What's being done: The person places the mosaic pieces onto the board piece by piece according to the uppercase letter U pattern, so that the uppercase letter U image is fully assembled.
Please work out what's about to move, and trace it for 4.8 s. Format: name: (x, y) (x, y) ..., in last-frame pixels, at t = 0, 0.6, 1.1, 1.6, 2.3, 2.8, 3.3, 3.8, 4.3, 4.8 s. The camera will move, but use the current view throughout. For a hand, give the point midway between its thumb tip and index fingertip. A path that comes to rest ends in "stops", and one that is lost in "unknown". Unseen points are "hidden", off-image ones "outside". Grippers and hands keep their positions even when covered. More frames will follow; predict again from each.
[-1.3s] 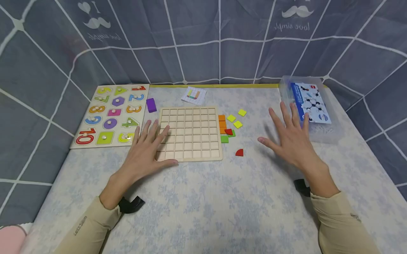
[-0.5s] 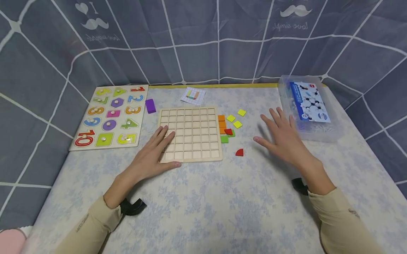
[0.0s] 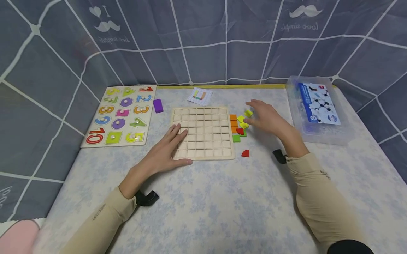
yellow square tile: (249, 113) (247, 113) (248, 112) (237, 108) (190, 114) (187, 116) stops
right hand: (243, 113) (246, 112) (248, 113) (235, 108) (189, 114) (185, 116) (203, 112) (236, 111) (242, 118) (243, 119)

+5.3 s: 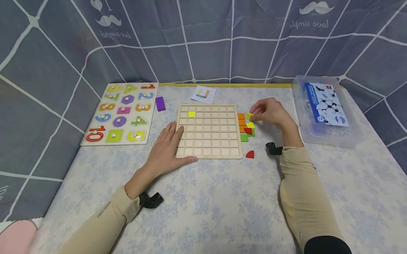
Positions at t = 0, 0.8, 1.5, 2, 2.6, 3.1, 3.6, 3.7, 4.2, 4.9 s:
yellow square tile: (250, 116) (224, 108) (190, 120) stops
red quarter-circle tile: (249, 131) (249, 131) (249, 131) (249, 131) (249, 131) (249, 131) (248, 129) (248, 127) (249, 122) (226, 118)
right hand: (249, 116) (224, 107) (189, 117) (191, 120) (208, 114) (240, 118) (246, 128) (247, 126) (246, 122) (223, 119)

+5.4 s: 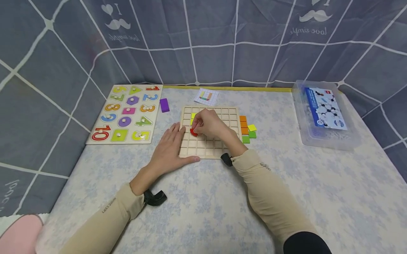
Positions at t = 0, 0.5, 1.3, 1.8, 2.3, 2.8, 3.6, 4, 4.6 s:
yellow square tile: (252, 128) (252, 128) (252, 128) (252, 128) (252, 128) (251, 124) (198, 126) (193, 128) (193, 129)
right hand: (192, 130) (192, 133) (229, 125) (251, 125) (252, 129) (251, 123) (198, 123) (192, 125) (209, 121)

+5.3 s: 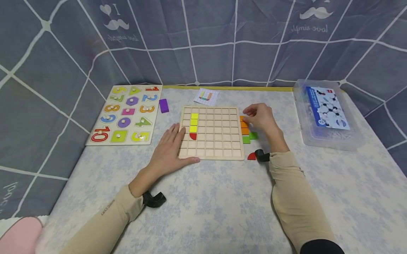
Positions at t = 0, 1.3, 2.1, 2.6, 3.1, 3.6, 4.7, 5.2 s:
orange square tile: (243, 119) (244, 119) (219, 112) (217, 117) stops
right hand: (241, 115) (242, 119) (219, 109) (217, 114) (230, 115) (241, 123) (243, 126) (241, 117)

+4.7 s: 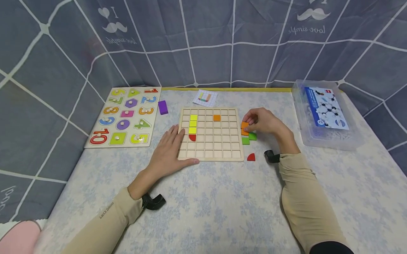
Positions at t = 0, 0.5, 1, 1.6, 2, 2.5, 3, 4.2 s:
orange square tile: (245, 126) (241, 119) (217, 121) stops
orange square tile: (245, 133) (245, 133) (245, 133) (245, 133) (245, 133) (244, 132) (245, 131) (217, 130)
right hand: (242, 127) (240, 118) (216, 118) (216, 121) (233, 123) (243, 132) (244, 131) (216, 126)

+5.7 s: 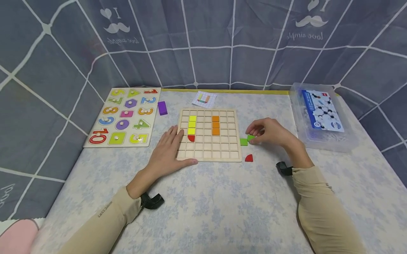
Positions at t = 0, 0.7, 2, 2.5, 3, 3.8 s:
green square tile: (251, 138) (239, 133) (199, 138) stops
right hand: (247, 139) (235, 132) (196, 140) (213, 137) (237, 136) (244, 141)

